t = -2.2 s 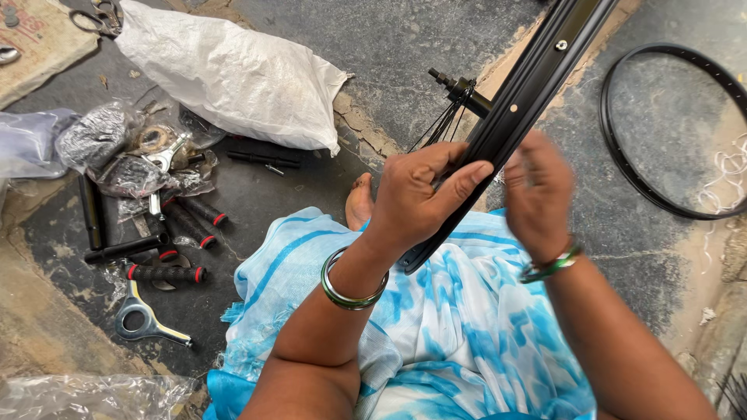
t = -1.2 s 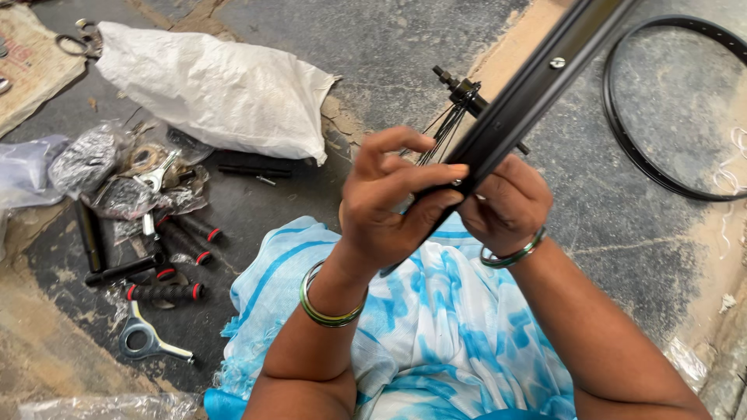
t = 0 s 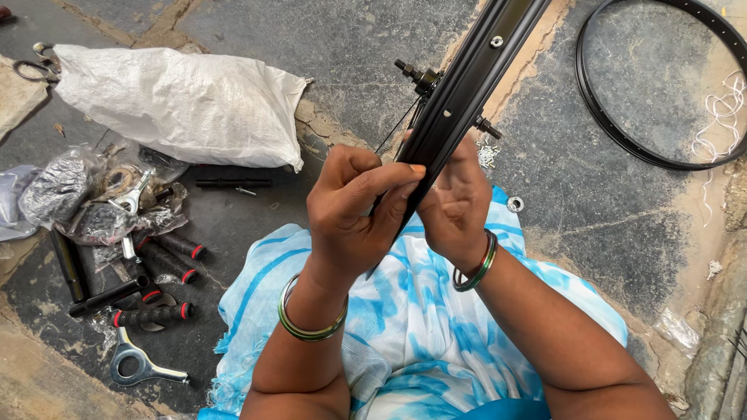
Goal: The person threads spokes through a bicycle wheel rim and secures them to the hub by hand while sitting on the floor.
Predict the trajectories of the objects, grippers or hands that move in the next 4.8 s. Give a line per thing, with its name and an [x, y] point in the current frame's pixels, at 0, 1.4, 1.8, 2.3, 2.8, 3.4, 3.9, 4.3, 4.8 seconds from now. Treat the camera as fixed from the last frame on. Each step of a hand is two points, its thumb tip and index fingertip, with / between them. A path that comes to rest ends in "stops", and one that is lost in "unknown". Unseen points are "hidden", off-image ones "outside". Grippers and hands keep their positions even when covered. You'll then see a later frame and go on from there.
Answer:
black bicycle wheel with hub and spokes: [453, 111] [469, 93] [460, 98] [447, 96] [445, 97] [442, 97] [419, 100] [409, 128] [402, 120]
left hand: [417, 184]/[412, 168] [368, 167]/[376, 203] [400, 190]/[401, 188] [391, 176]/[395, 167] [388, 175]/[400, 169] [394, 177]/[410, 153] [383, 184]/[403, 165] [366, 187]/[374, 161] [366, 208]/[356, 199]
right hand: [414, 178]/[422, 154] [446, 108]/[469, 117] [439, 97]/[446, 90] [453, 88]/[443, 68] [465, 75]/[471, 90] [460, 76]/[451, 48] [431, 56]/[449, 51] [514, 119]/[511, 122] [486, 170]/[488, 168]

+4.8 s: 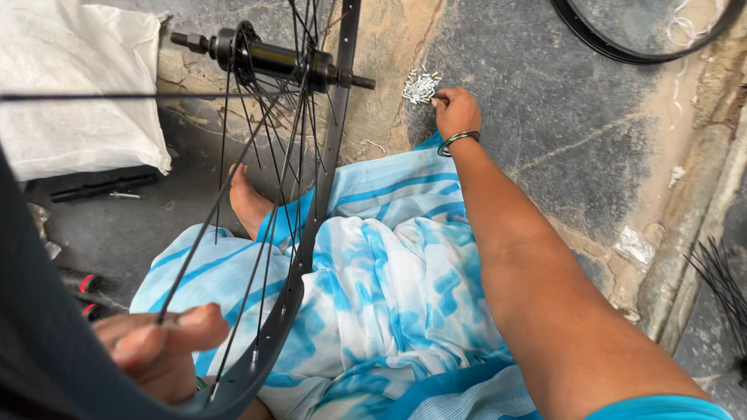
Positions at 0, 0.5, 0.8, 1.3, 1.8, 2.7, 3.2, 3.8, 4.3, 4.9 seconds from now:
black bicycle wheel with hub and spokes: [233, 128] [217, 171] [210, 175] [139, 245] [127, 257] [124, 258] [206, 192] [196, 174] [209, 164] [222, 150]
small silver spoke nipple: [434, 102] [442, 90] [357, 304] hidden hidden hidden hidden hidden hidden hidden
left hand: [171, 326]/[185, 277] [210, 338]/[234, 275] [229, 296]/[239, 251] [239, 285]/[246, 234] [252, 294]/[254, 259] [190, 328]/[211, 263] [231, 319]/[173, 291] [213, 337]/[192, 337] [214, 335]/[193, 332] [230, 327]/[212, 327]
right hand: [436, 102]/[439, 99] [451, 80]/[451, 77] [429, 302]/[391, 314] [164, 375]/[15, 355] [129, 414]/[93, 404] [143, 378]/[118, 360] [269, 286]/[218, 255] [192, 297]/[204, 284] [221, 299]/[205, 305] [232, 282]/[214, 269]

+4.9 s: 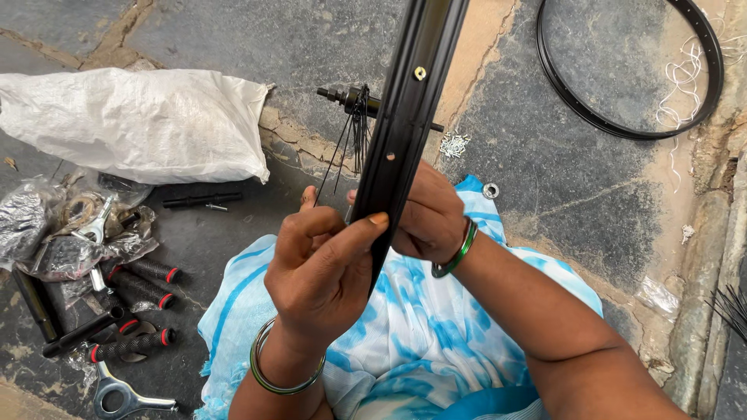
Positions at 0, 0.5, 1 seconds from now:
right hand: [368, 213]/[361, 201] [369, 215]/[368, 183] [351, 218]/[376, 211]

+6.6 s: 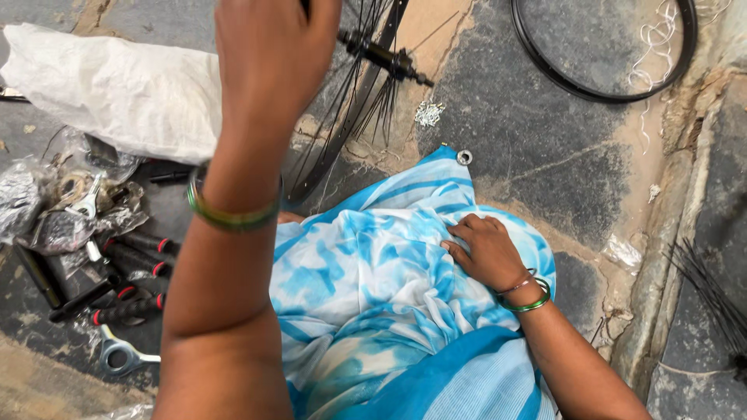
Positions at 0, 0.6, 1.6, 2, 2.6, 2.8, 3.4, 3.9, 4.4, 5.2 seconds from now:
black bicycle wheel with hub and spokes: [356, 64] [323, 64] [333, 59] [327, 57] [318, 70] [309, 62] [321, 61] [305, 68] [302, 67] [296, 69]
left hand: outside/[306, 14] [258, 63]/[217, 33] [286, 104]/[276, 88] [282, 102]/[272, 92] [294, 99]/[276, 87] [279, 97]/[269, 85] [295, 100]/[280, 87] [275, 98]/[264, 88] [264, 105]/[255, 89] [262, 111]/[251, 88]
right hand: [444, 246]/[448, 229] [378, 50]/[373, 35] [316, 146]/[320, 75] [428, 78]/[406, 51] [416, 86]/[413, 79] [439, 57]/[430, 57] [485, 46]/[464, 20] [446, 151]/[444, 140] [405, 104]/[394, 75] [400, 100]/[398, 92]

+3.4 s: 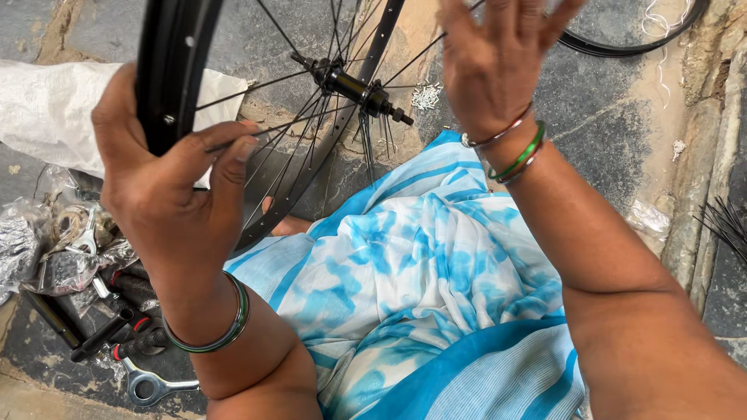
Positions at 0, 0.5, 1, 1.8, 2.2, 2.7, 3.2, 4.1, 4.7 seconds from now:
black bicycle wheel with hub and spokes: [286, 87] [269, 100] [272, 90] [268, 92] [269, 93] [266, 93] stops
left hand: [259, 146]/[242, 132] [236, 148]/[225, 136] [226, 158]/[216, 138] [226, 164]/[213, 137] [227, 164]/[212, 138] [227, 166]/[211, 139] [224, 167]/[208, 140] [217, 170]/[206, 142] [217, 165]/[206, 138]
right hand: [476, 29]/[446, 3] [444, 157]/[440, 145] [397, 100]/[380, 70] [391, 94]/[388, 87] [392, 92]/[391, 88] [393, 89]/[389, 81] [388, 106]/[381, 80] [404, 80]/[388, 48] [311, 108]/[314, 77]

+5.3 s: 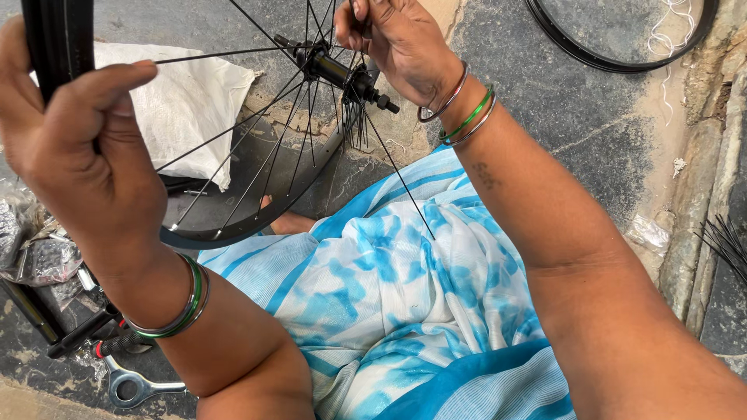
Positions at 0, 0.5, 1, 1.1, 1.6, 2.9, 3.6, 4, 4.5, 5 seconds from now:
black bicycle wheel with hub and spokes: [245, 82] [261, 70] [270, 69] [275, 70] [292, 71] [296, 74] [305, 73] [292, 77] [292, 77] [283, 69]
left hand: [123, 114]/[143, 90] [114, 88]/[78, 74] [168, 111]/[70, 45] [173, 118]/[80, 51] [183, 126]/[90, 56] [183, 129]/[96, 63] [196, 129]/[104, 59] [199, 107]/[108, 42] [193, 113]/[98, 46] [165, 113]/[72, 58]
right hand: outside/[365, 25] [353, 18]/[331, 47] [346, 0]/[344, 47] outside/[344, 46] [360, 6]/[357, 50] [375, 9]/[365, 53] [364, 1]/[360, 47] [331, 42]/[329, 75] [338, 56]/[330, 78] [375, 37]/[365, 62]

